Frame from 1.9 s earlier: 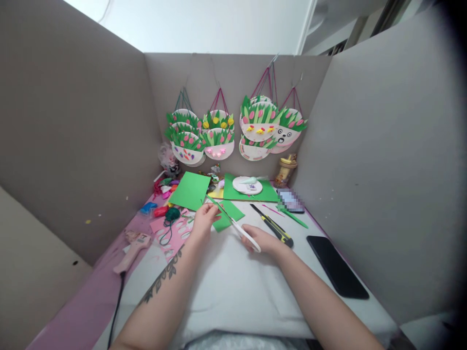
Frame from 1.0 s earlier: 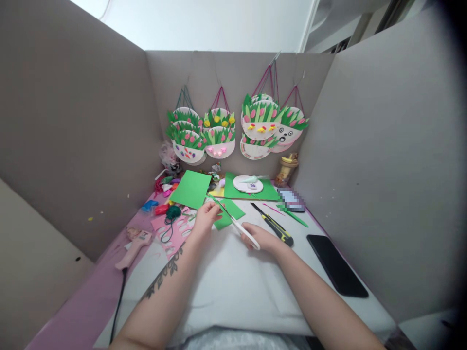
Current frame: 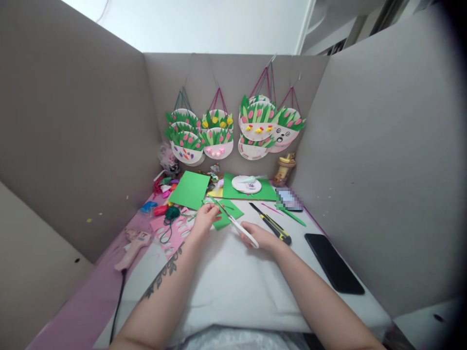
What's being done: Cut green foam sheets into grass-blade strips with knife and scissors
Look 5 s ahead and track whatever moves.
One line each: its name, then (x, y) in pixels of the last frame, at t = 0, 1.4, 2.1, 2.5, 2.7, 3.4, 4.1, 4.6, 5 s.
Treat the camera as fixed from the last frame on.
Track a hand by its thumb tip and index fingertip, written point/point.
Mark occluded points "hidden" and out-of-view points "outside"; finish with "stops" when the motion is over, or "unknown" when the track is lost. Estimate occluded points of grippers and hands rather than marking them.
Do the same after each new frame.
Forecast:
white-handled scissors: (238, 226) (238, 225) (239, 225) (240, 228) (246, 221) (272, 210) stops
narrow green grass-blade strip: (212, 202) (208, 204) (210, 207) (217, 206) (218, 205) (223, 212) (240, 217) (242, 222) (244, 218)
left hand: (222, 208)/(218, 211) (217, 206)/(216, 206) (220, 206)/(216, 206) (221, 206)/(219, 211) (221, 207)/(218, 211) (228, 213)/(222, 212) (243, 222)/(237, 222) (244, 222)/(242, 225) (239, 223)/(238, 228)
right hand: (240, 240)/(243, 237) (244, 241)/(244, 237) (241, 240)/(243, 237) (241, 239)/(242, 237) (242, 229)/(245, 230) (270, 214)/(271, 209) (241, 217)/(239, 219) (242, 217)/(245, 222) (243, 215)/(250, 221)

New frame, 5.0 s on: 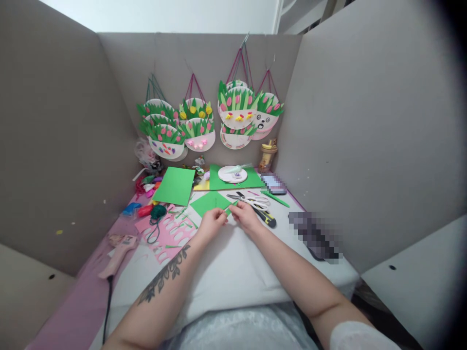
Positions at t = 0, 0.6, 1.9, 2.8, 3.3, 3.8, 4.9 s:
narrow green grass-blade strip: (229, 209) (235, 205) (232, 206) (279, 197) (278, 201) stops
left hand: (226, 214)/(226, 219) (218, 208)/(220, 211) (215, 211)/(217, 216) (211, 212)/(213, 215) (210, 218)/(210, 214) (207, 216)/(209, 219) (212, 214)/(214, 214)
right hand: (229, 206)/(236, 211) (244, 195)/(251, 201) (245, 199)/(248, 203) (288, 198)/(287, 196) (232, 210)/(224, 207) (232, 213)/(223, 213) (227, 217)/(224, 218)

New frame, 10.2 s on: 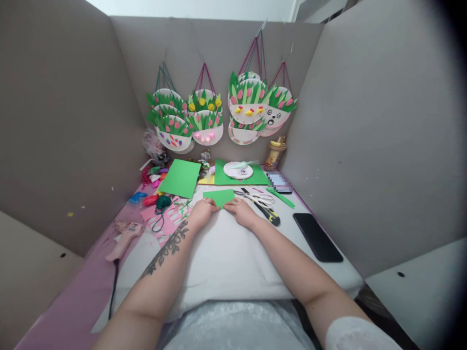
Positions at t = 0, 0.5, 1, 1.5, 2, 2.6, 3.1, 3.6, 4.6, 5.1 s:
black and yellow utility knife: (264, 210) (264, 210) (264, 210) (264, 210) (264, 210) (264, 210) (264, 210) (264, 210) (264, 210) (258, 202)
left hand: (216, 210)/(220, 211) (202, 211)/(203, 215) (209, 207)/(213, 203) (214, 211)/(217, 213) (206, 208)/(206, 210) (213, 212)/(218, 212) (208, 210)/(208, 212) (200, 210)/(203, 214) (210, 208)/(211, 209) (211, 208)/(214, 209)
right hand: (231, 211)/(221, 207) (240, 212)/(234, 212) (236, 207)/(231, 203) (230, 210)/(227, 211) (234, 205)/(233, 207) (239, 205)/(233, 202) (234, 210)/(230, 209) (243, 210)/(239, 211) (259, 199)/(262, 193) (254, 206)/(255, 199)

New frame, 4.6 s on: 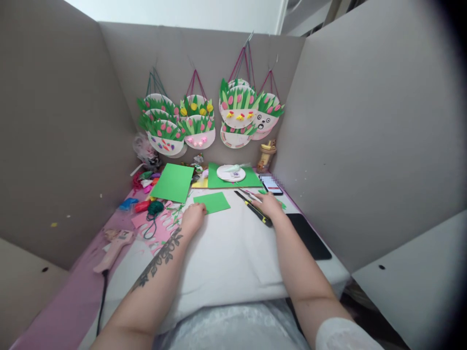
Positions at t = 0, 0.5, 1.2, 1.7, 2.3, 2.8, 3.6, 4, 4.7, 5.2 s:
black and yellow utility knife: (256, 210) (251, 204) (254, 207) (255, 208) (252, 211) (252, 208) (246, 207) (248, 209) (245, 204) (243, 202)
left hand: (204, 212)/(205, 213) (205, 212)/(208, 213) (213, 214)/(221, 211) (214, 213)/(221, 211) (213, 213)/(220, 211) (206, 211)/(208, 210) (213, 213)/(218, 211) (213, 213)/(219, 211) (210, 211)/(212, 211) (211, 214)/(215, 212)
right hand: (252, 201)/(255, 195) (247, 208)/(248, 202) (252, 208)/(243, 205) (255, 209)/(244, 206) (248, 212)/(238, 209) (250, 212)/(244, 206) (244, 210)/(236, 206) (248, 211)/(240, 208) (246, 207)/(238, 203) (245, 204)/(235, 201)

